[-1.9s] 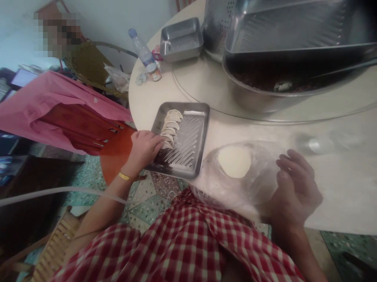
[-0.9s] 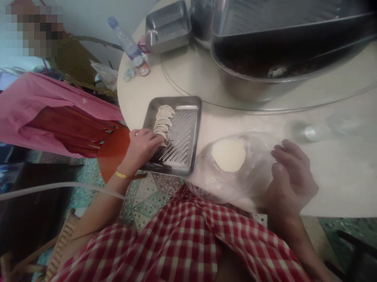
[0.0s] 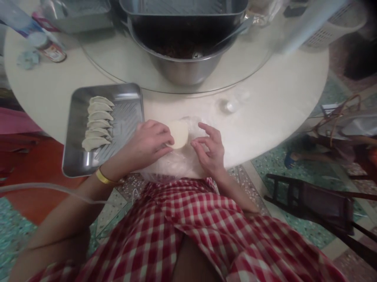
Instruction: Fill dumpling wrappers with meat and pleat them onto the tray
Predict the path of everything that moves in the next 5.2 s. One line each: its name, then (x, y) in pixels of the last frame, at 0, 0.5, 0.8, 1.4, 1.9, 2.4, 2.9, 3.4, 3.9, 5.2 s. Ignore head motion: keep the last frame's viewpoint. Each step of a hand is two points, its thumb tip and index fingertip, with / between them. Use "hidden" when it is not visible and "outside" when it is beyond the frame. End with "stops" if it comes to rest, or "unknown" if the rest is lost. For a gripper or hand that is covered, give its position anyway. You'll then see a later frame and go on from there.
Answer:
round dumpling wrapper: (178, 134) (175, 135) (170, 128) (165, 129) (171, 127) (173, 130) (169, 131) (169, 131) (168, 132) (168, 129)
long metal spoon: (218, 45) (218, 45) (218, 45) (218, 45) (218, 45) (215, 40) (200, 51) (193, 55) (180, 51) (187, 94)
left hand: (171, 147)/(172, 147) (171, 136)/(171, 139) (150, 127)/(158, 128) (136, 113)/(168, 106) (152, 115)/(171, 107) (156, 115)/(172, 107) (153, 116)/(169, 109) (154, 116)/(171, 110) (151, 117)/(169, 111) (142, 109)/(168, 101)
right hand: (193, 142)/(192, 143) (178, 144)/(175, 138) (171, 119)/(174, 123) (164, 148)/(160, 141) (236, 38)/(247, 18) (226, 23)/(222, 28) (196, 36)/(192, 48) (190, 44)/(189, 62) (181, 34)/(179, 53) (240, 42)/(211, 78)

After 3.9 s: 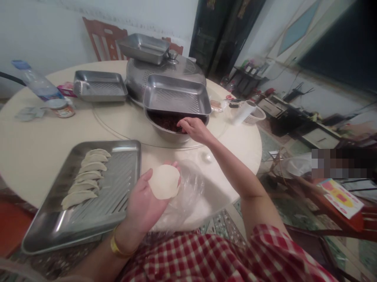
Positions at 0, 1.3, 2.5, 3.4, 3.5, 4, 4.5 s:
round dumpling wrapper: (164, 182) (166, 179) (172, 188) (166, 181) stops
long metal spoon: (178, 126) (189, 160) (185, 169) (190, 178) (190, 178) (193, 176) (203, 171)
left hand: (155, 170)/(167, 163) (150, 165)/(169, 157) (163, 172)/(178, 168) (154, 168)/(172, 160) stops
right hand: (180, 121)/(178, 128) (217, 149)/(204, 155) (188, 167)/(187, 170) (221, 192)/(209, 190) (222, 191)/(210, 189) (220, 190)/(209, 189) (244, 182)/(229, 183)

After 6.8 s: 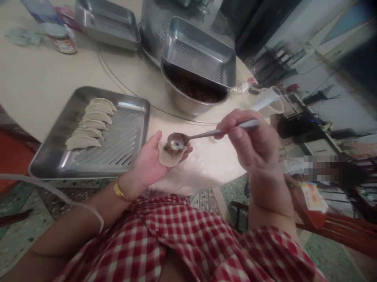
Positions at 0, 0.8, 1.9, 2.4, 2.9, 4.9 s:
round dumpling wrapper: (171, 153) (170, 149) (169, 146) (168, 145) (169, 144) (168, 149)
long metal spoon: (211, 133) (213, 144) (210, 132) (196, 145) (206, 119) (218, 99)
left hand: (162, 132)/(185, 136) (161, 131)/(182, 135) (157, 130)/(174, 124) (154, 130)/(173, 127) (155, 128)/(176, 126) (154, 131)/(175, 132)
right hand: (229, 132)/(220, 130) (236, 153)/(225, 157) (233, 119)/(226, 130) (217, 148)/(212, 151) (235, 105)/(228, 114) unknown

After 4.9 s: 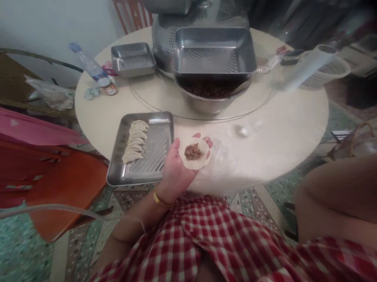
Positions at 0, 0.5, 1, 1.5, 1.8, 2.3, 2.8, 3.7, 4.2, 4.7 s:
round dumpling wrapper: (194, 153) (196, 155) (195, 156) (210, 161) (210, 160) (207, 158) (204, 153) (211, 160) (207, 160) (202, 154)
left hand: (179, 139)/(197, 135) (182, 139)/(199, 135) (183, 141)/(198, 137) (194, 143)/(215, 142) (194, 142)/(215, 141) (192, 141)/(214, 136) (187, 136)/(209, 132) (192, 141)/(217, 138) (193, 142)/(214, 136) (185, 140)/(207, 134)

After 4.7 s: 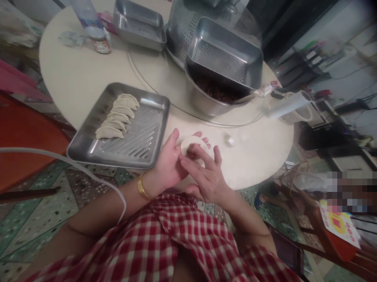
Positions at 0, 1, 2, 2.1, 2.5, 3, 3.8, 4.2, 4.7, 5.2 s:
round dumpling wrapper: (193, 150) (193, 149) (197, 158) (200, 160) (199, 164) (201, 165) (202, 160) (202, 157) (205, 156) (204, 152)
left hand: (179, 131)/(202, 131) (178, 127)/(201, 128) (190, 133)/(211, 141) (194, 136)/(213, 142) (203, 150)/(213, 142) (211, 162)/(218, 157) (216, 168)/(219, 150) (205, 157)/(210, 145) (204, 150)/(213, 143) (190, 149)/(200, 136)
right hand: (184, 194)/(179, 163) (205, 182)/(195, 176) (206, 170)/(212, 162) (206, 170)/(204, 170) (199, 172)/(196, 174) (204, 174)/(203, 171) (209, 158)/(220, 137) (197, 163)/(207, 134) (192, 166)/(191, 147) (202, 157)/(202, 151)

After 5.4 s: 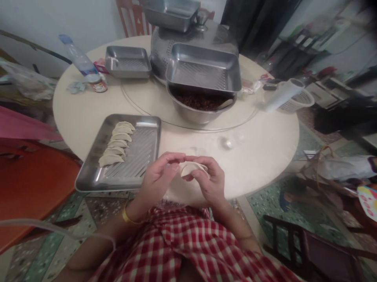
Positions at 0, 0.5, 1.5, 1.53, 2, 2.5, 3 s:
round dumpling wrapper: (192, 168) (185, 167) (183, 167) (183, 167) (185, 170) stops
left hand: (177, 163)/(185, 157) (181, 168)/(182, 164) (179, 175)/(180, 173) (179, 174)/(179, 171) (178, 170)/(182, 171) (172, 170)/(177, 168) (177, 170)/(179, 165)
right hand: (191, 172)/(194, 164) (193, 170)/(187, 165) (186, 169)/(183, 166) (186, 170)/(183, 167) (184, 173)/(180, 166) (185, 175)/(183, 172) (186, 173)/(183, 171)

